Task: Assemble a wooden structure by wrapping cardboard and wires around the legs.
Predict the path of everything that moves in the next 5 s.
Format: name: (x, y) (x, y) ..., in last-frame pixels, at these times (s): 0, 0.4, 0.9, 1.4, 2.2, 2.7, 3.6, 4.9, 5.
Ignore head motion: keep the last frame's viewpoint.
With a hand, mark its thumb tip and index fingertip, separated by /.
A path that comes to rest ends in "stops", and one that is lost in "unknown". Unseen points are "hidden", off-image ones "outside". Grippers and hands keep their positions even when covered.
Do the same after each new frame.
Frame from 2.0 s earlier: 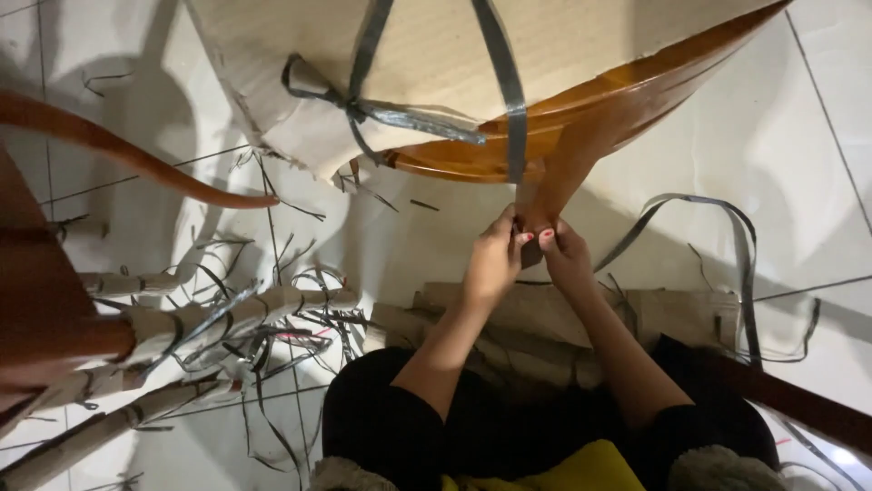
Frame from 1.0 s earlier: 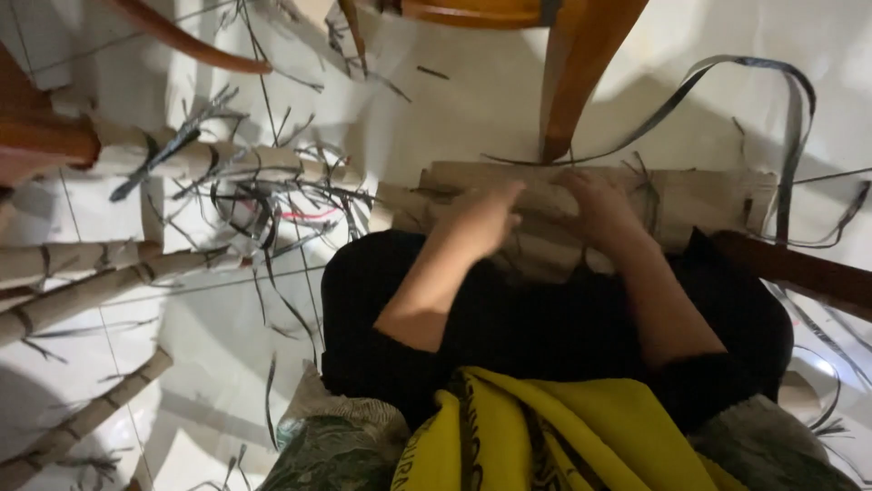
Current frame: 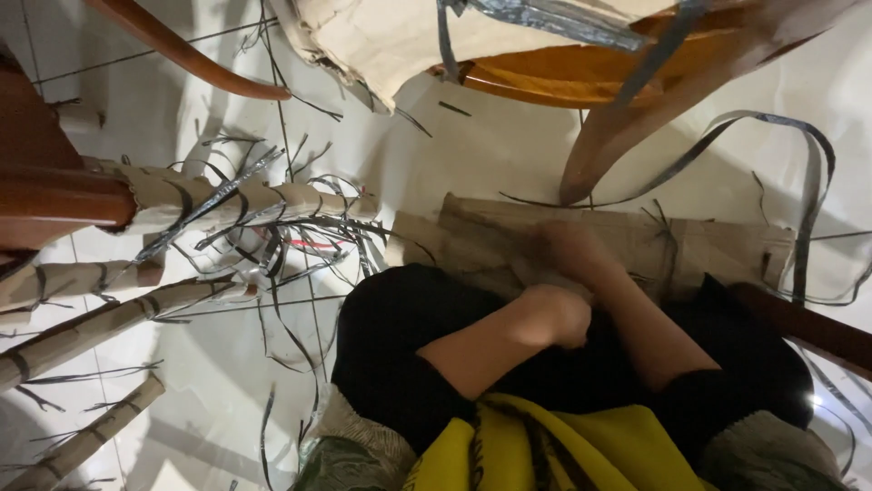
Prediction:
torn cardboard piece: (525, 259) (574, 233) (598, 210) (766, 194) (650, 141) (645, 133) stops
black plastic tie strip: hidden hidden hidden hidden (594, 236) (607, 241) (543, 271) (705, 111) (700, 116)
left hand: (596, 331)/(575, 331) (570, 192)/(518, 233) (569, 237)/(561, 194) (560, 229)/(530, 201) (566, 236)/(555, 233) (587, 267)/(590, 257) (589, 362)/(593, 336) (589, 106)/(581, 105) (594, 86)/(593, 66)
right hand: (534, 247)/(540, 244) (612, 242)/(605, 227) (606, 237)/(617, 218) (659, 189)/(672, 190) (609, 169)/(669, 137) (634, 231)/(623, 227) (537, 229)/(545, 228) (732, 93)/(714, 100) (723, 85)/(700, 100)

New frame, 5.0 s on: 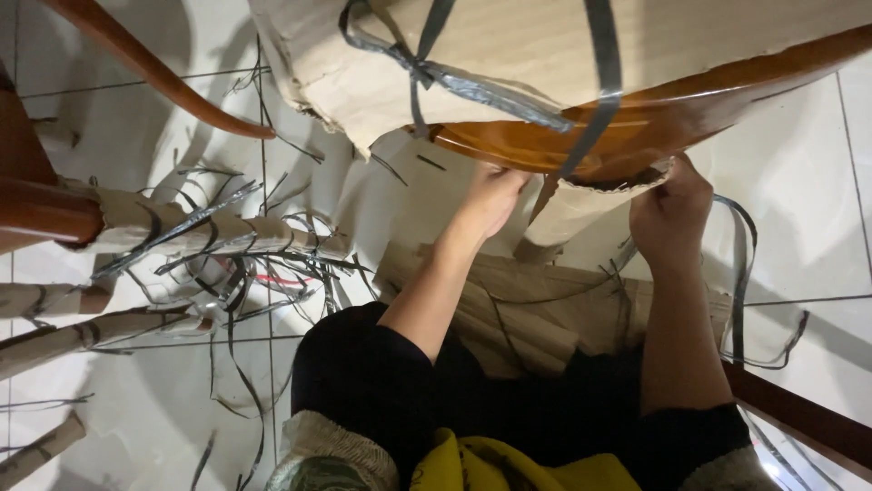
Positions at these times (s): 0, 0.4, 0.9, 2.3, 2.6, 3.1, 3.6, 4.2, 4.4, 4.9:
black plastic tie strip: (636, 191) (625, 217) (588, 231) (596, 205) (601, 200) (574, 198) (573, 198) (577, 191) stops
left hand: (548, 158)/(547, 141) (533, 188)/(533, 180) (587, 221)/(598, 217) (594, 204)/(600, 198) (584, 194)/(602, 183) (581, 216)/(580, 205) (530, 174)/(534, 178) (535, 169)/(535, 179) (540, 184)/(545, 180) (571, 199)/(558, 181)
right hand: (655, 168)/(636, 178) (618, 230)/(646, 189) (604, 182)/(655, 171) (625, 220)/(610, 221) (603, 206)/(584, 207) (599, 210)/(587, 215) (592, 215)/(586, 230) (627, 205)/(601, 219) (625, 203)/(598, 216) (605, 200)/(598, 217)

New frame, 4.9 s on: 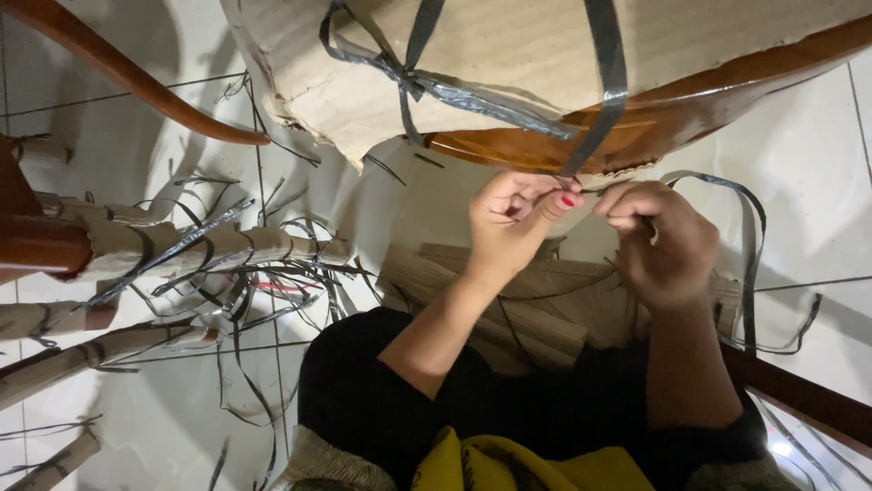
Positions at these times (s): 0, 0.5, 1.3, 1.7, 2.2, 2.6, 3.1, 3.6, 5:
black plastic tie strip: (587, 191) (581, 211) (587, 201) (588, 201) (577, 205) (569, 206) (572, 200) (573, 207) (595, 186)
left hand: (577, 198)/(563, 179) (567, 208)/(567, 215) (577, 195)/(580, 187) (570, 199)/(571, 185) (568, 190)/(586, 187) (556, 201)/(583, 183) (567, 208)/(556, 202) (570, 214)/(570, 207) (486, 271)/(489, 249)
right hand: (613, 198)/(606, 216) (591, 221)/(574, 237) (610, 197)/(604, 210) (597, 219)/(603, 223) (586, 200)/(586, 208) (586, 197)/(575, 196) (588, 204)/(583, 207) (583, 204)/(577, 210) (515, 319)/(518, 312)

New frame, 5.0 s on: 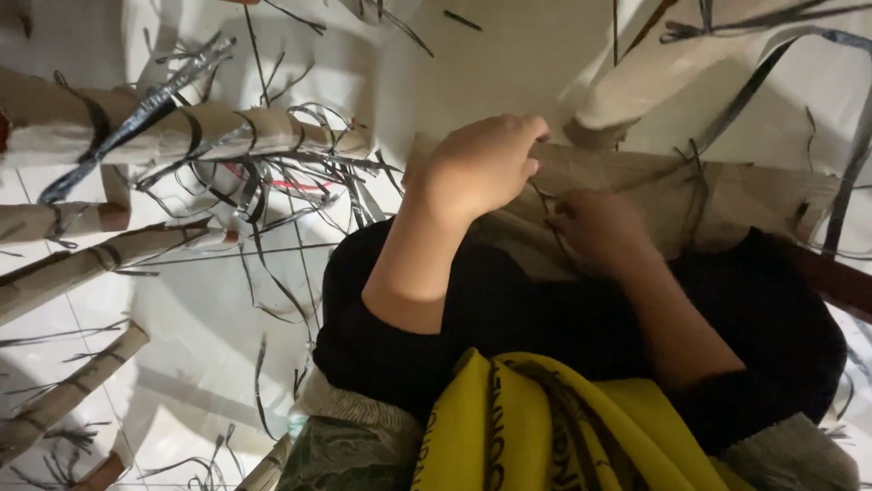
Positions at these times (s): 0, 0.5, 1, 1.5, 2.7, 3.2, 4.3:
black plastic tie strip: (550, 218) (539, 193) (633, 130) (688, 52) (665, 111) (656, 125) (663, 114)
left hand: (536, 164)/(540, 136) (524, 150)/(533, 119) (558, 165)/(557, 152) (629, 27)/(610, 38) (669, 100)/(661, 116) (651, 110)/(648, 124) (641, 127)/(645, 142)
right hand: (560, 222)/(562, 213) (529, 174)/(534, 194) (702, 140)/(699, 156) (726, 43)/(710, 79) (660, 149)/(643, 143) (668, 141)/(675, 126) (663, 122)/(668, 115)

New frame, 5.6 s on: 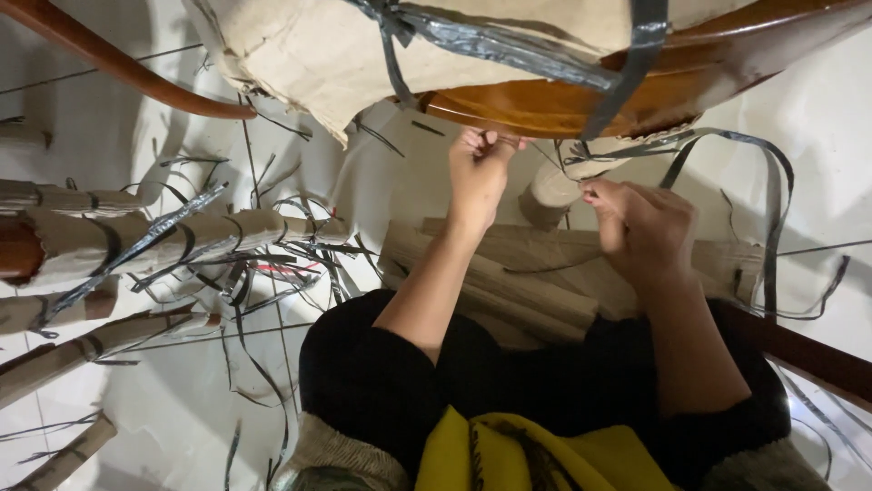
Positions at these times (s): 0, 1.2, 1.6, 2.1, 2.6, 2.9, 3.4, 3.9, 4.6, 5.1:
black plastic tie strip: (559, 166) (589, 193) (560, 170) (557, 168) (554, 174) (556, 174) (556, 179) stops
left hand: (513, 135)/(513, 136) (558, 184)/(569, 185) (554, 184)/(563, 182) (557, 179)/(556, 151) (551, 178)/(548, 168) (548, 179)/(541, 169) (558, 198)/(540, 152) (547, 198)/(523, 160) (533, 186)/(504, 162) (531, 166)/(507, 176)
right hand: (592, 188)/(586, 192) (566, 223)/(555, 226) (557, 199)/(586, 174) (566, 165)/(564, 172) (560, 177)/(557, 180) (567, 185)/(561, 187) (561, 187)/(561, 187) (550, 192)/(552, 187) (565, 197)/(576, 193) (595, 190)/(612, 205)

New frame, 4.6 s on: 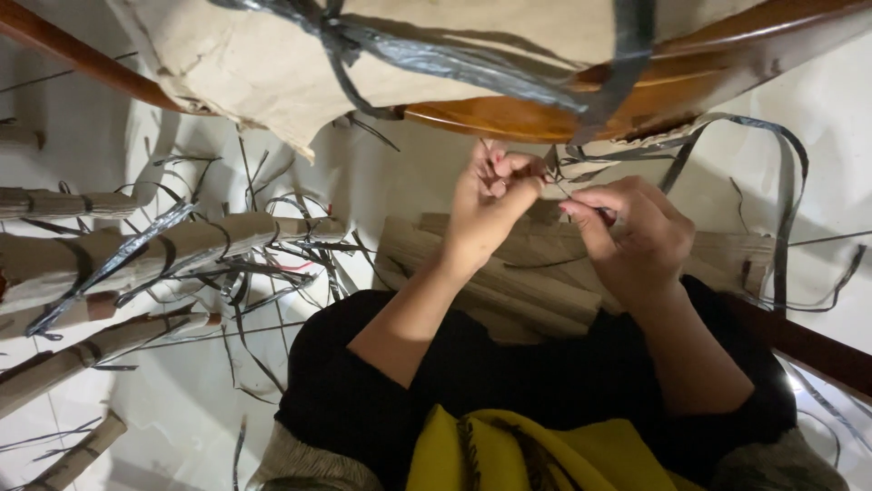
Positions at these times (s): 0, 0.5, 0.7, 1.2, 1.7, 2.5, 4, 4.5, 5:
black plastic tie strip: (559, 184) (561, 180) (563, 175) (576, 182) (620, 220) hidden hidden hidden hidden
bunch of black and red strips: (293, 270) (293, 270) (293, 270) (293, 270) (293, 270) (293, 270) (302, 292) (354, 268) (276, 372)
left hand: (532, 183)/(501, 158) (530, 161)/(505, 172) (527, 161)/(514, 167) (480, 237)/(481, 212) (440, 261)/(442, 239) (460, 295)/(453, 278) (323, 306)/(307, 287) (359, 299)/(355, 280) (312, 400)/(306, 392)
right hand: (565, 196)/(576, 192) (598, 187)/(616, 203) (608, 178)/(635, 213) (638, 219)/(657, 212) (528, 336)/(529, 319) (503, 271)/(507, 266) (312, 424)/(310, 426) (302, 434)/(302, 437) (315, 422)/(307, 427)

